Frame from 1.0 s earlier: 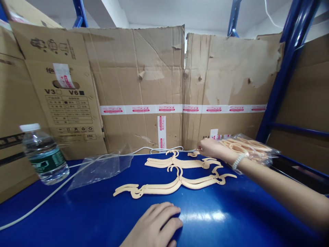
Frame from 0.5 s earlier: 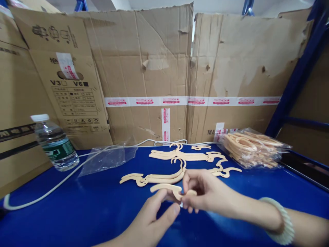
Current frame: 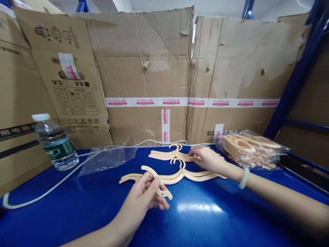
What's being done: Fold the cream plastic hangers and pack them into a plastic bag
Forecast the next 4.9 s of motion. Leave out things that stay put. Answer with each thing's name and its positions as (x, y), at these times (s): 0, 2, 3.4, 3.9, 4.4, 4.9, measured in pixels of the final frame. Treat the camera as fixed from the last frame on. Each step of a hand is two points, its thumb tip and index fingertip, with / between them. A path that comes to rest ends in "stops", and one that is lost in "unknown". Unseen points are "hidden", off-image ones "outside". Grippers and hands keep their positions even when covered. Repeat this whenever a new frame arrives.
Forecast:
cream plastic hanger body: (176, 157) (199, 182) (197, 155) (183, 182) (183, 179) (184, 178)
cream hanger end piece: (157, 183) (137, 184) (137, 164) (134, 182) stops
left hand: (165, 176)/(162, 187) (151, 184)/(146, 191) (158, 201)/(159, 201) (165, 231)/(172, 205) unknown

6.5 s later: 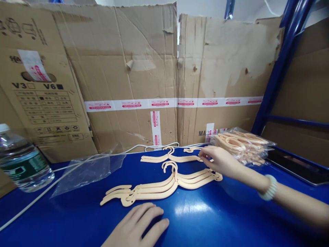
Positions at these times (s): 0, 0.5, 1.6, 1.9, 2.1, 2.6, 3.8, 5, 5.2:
cream plastic hanger body: (169, 157) (169, 157) (169, 157) (169, 157) (169, 157) (168, 157) (168, 144) (194, 178) (196, 177)
cream hanger end piece: (190, 150) (189, 151) (183, 140) (158, 167) (151, 189) (147, 192) (140, 192) (118, 185) (117, 185)
right hand: (203, 157)/(201, 160) (187, 151)/(189, 149) (184, 139)/(187, 140) (169, 173)/(172, 167) (161, 206)/(165, 191) (171, 155)/(172, 158) (177, 153)/(179, 150) (206, 184)/(199, 181) (206, 183)/(201, 180)

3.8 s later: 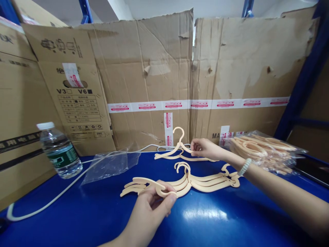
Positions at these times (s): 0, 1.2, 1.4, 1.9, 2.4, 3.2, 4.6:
cream plastic hanger body: (180, 145) (208, 180) (210, 179) (211, 183) (212, 183) (211, 184) (207, 186)
cream hanger end piece: (157, 187) (137, 178) (137, 179) (140, 179) (141, 180) (141, 184) (142, 183)
left hand: (177, 193)/(173, 199) (151, 180)/(147, 185) (151, 180)/(148, 185) (154, 185)/(152, 190) (156, 188)/(153, 194) (155, 194)/(151, 198) (158, 193)/(150, 198)
right hand: (190, 154)/(192, 152) (222, 186)/(215, 184) (223, 186)/(217, 182) (222, 187)/(217, 182) (222, 189)/(217, 185) (222, 190)/(215, 185) (223, 191)/(215, 190)

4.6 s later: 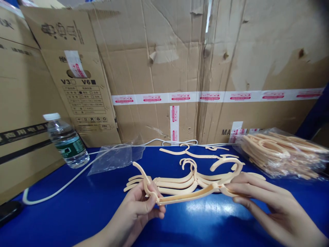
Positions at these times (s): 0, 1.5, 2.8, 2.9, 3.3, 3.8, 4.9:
cream plastic hanger body: (217, 187) (214, 199) (198, 188) (198, 188) (197, 188) (197, 185) (197, 182)
cream hanger end piece: (145, 180) (143, 182) (134, 208) (136, 201) (137, 196) (139, 188) (141, 185)
right hand: (236, 195)/(227, 193) (236, 206)/(222, 199) (225, 198)/(220, 206) (224, 196)/(218, 204) (225, 195)/(219, 201) (223, 191)/(217, 196) (225, 210)/(212, 214)

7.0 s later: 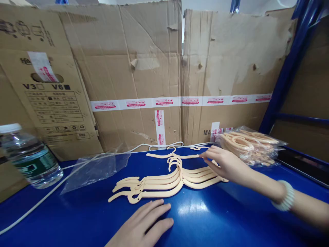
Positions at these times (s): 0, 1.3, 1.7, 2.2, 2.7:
cream plastic hanger body: (172, 154) (172, 154) (172, 154) (172, 154) (179, 148)
cream hanger end piece: (198, 148) (177, 197) (149, 204) (141, 201) (132, 193)
left hand: (163, 242)/(173, 222) outside/(167, 194) (155, 208)/(150, 209) (152, 206)/(129, 214) (148, 198)/(127, 206)
right hand: (206, 159)/(200, 159) (178, 198)/(178, 203) (169, 232)/(166, 209) (187, 156)/(188, 159) (200, 159)/(204, 160)

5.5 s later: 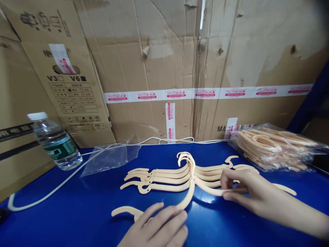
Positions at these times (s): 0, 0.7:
cream hanger end piece: (132, 211) (138, 181)
left hand: (173, 239)/(185, 228) (171, 238)/(179, 198)
right hand: (224, 191)/(228, 194) (208, 185)/(202, 165)

